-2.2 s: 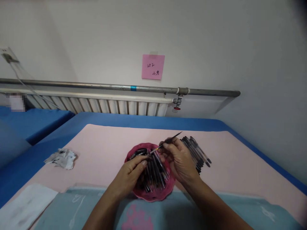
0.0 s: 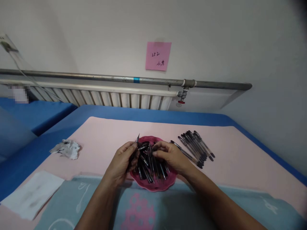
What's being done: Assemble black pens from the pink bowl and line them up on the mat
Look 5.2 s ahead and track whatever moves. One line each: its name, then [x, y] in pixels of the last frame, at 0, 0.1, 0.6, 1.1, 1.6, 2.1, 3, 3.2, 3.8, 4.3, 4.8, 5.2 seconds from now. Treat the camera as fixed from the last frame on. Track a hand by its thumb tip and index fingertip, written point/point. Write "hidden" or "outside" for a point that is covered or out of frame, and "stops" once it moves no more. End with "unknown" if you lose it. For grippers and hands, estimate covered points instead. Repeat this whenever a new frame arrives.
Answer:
black pen with clear barrel: [134, 153] [137, 155] [147, 154] [146, 158] [144, 158] [137, 149] [134, 145] stops
left hand: [140, 143]/[138, 149] [142, 145]/[141, 152] [151, 153]/[151, 159] [155, 165]/[158, 153] [152, 162]/[154, 151] [141, 148]/[141, 146] [139, 144]/[138, 138] [141, 148]/[140, 144] [142, 146]/[140, 143] [143, 146]/[141, 144] stops
right hand: [154, 153]/[154, 150] [156, 147]/[157, 144] [159, 145]/[159, 142] [153, 151]/[154, 145] [150, 153]/[150, 145] [172, 164]/[168, 170] [166, 166]/[161, 170] [163, 164]/[158, 168] [156, 153]/[153, 149] [157, 153]/[152, 149] [155, 153]/[151, 154] [155, 154]/[150, 150]

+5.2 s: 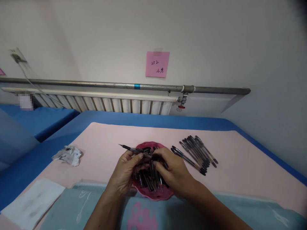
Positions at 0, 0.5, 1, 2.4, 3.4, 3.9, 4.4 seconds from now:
black pen with clear barrel: [137, 151] [136, 151] [137, 154] [129, 153] [141, 157] [145, 154] [144, 154]
left hand: [146, 153]/[143, 152] [145, 152]/[143, 152] [145, 154]/[144, 154] [133, 145]/[135, 146] [147, 152]/[148, 157] [150, 153]/[149, 160] [150, 153]/[150, 156]
right hand: [156, 161]/[151, 156] [155, 161]/[149, 156] [154, 163]/[149, 162] [149, 160]/[149, 162] [158, 139]/[159, 137] [153, 145]/[152, 142] [151, 146]/[151, 146]

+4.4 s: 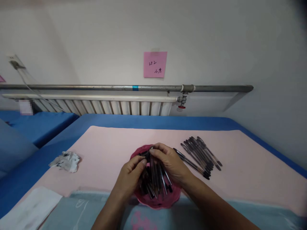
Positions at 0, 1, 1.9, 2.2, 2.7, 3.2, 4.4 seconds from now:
black pen with clear barrel: [142, 160] [143, 161] [141, 159] [134, 156] [138, 159] [143, 158] [149, 156]
black pen cap: hidden hidden hidden hidden [156, 147] [151, 153] [151, 145]
left hand: [148, 159]/[150, 161] [148, 159]/[149, 165] [144, 159]/[146, 158] [139, 156]/[141, 156] [141, 159]/[145, 157] [144, 162]/[149, 161] [149, 164]/[147, 149]
right hand: [150, 150]/[149, 150] [152, 151]/[151, 152] [150, 152]/[148, 152] [146, 171]/[143, 168] [157, 150]/[152, 145] [156, 151]/[149, 149] [151, 156]/[147, 148]

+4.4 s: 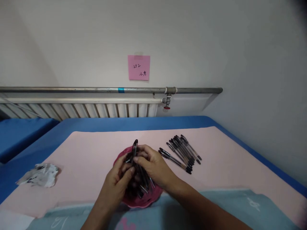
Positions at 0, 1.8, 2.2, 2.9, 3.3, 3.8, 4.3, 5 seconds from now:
left hand: [134, 166]/[132, 151] [131, 170]/[137, 168] [135, 177]/[137, 182] unknown
right hand: [134, 158]/[131, 151] [145, 155]/[142, 157] [154, 154]/[150, 153] [161, 165]/[156, 161] [161, 166]/[156, 160] [161, 165]/[156, 160] [161, 169]/[157, 165] [150, 156]/[148, 157]

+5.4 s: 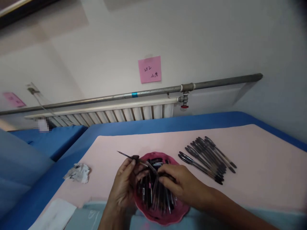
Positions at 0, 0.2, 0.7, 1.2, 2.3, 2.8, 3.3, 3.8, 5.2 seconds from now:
clear pen barrel: [154, 171] [152, 176] [149, 176] [147, 176] [151, 168] [135, 165] [119, 163] [122, 163] [145, 170]
thin black pen refill: [132, 158] [127, 158] [129, 160] [129, 159] [142, 158] [129, 153] [113, 151] [118, 150] [148, 158]
left hand: [139, 160]/[137, 159] [131, 158]/[130, 158] [135, 161]/[134, 160] [136, 161]/[134, 161] [149, 167]/[150, 162] [134, 161]/[136, 156] [118, 160]/[122, 154] [122, 161]/[126, 155] [145, 174]/[150, 167]
right hand: [162, 177]/[158, 180] [160, 181]/[156, 185] [161, 186]/[158, 190] [160, 187]/[156, 190] [162, 171]/[158, 169] [177, 171]/[176, 177] [168, 172]/[164, 178] [153, 176]/[153, 177] [153, 145]/[153, 141]

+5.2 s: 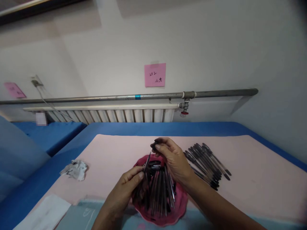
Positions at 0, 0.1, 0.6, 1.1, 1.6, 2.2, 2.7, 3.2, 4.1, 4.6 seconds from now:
clear pen barrel: [145, 170] [146, 170] [145, 173] [144, 174] [143, 175] [146, 175] [135, 169] [135, 170] [135, 165] [138, 165]
black pen grip tip: [154, 148] [152, 148] [150, 152] [148, 156] [146, 158] [148, 159] [133, 151] [133, 151] [128, 149] [125, 155]
left hand: [146, 173]/[150, 168] [146, 173]/[150, 167] [147, 170]/[151, 168] [147, 167]/[149, 171] [145, 166]/[146, 173] [148, 167]/[149, 174] [139, 163]/[139, 163] [138, 163]/[138, 164] [139, 163]/[137, 163] [143, 165]/[140, 164]
right hand: [155, 146]/[155, 142] [154, 147]/[154, 143] [149, 154]/[150, 148] [148, 156]/[148, 146] [145, 162]/[144, 151] [146, 159]/[146, 150] [173, 166]/[170, 168] unknown

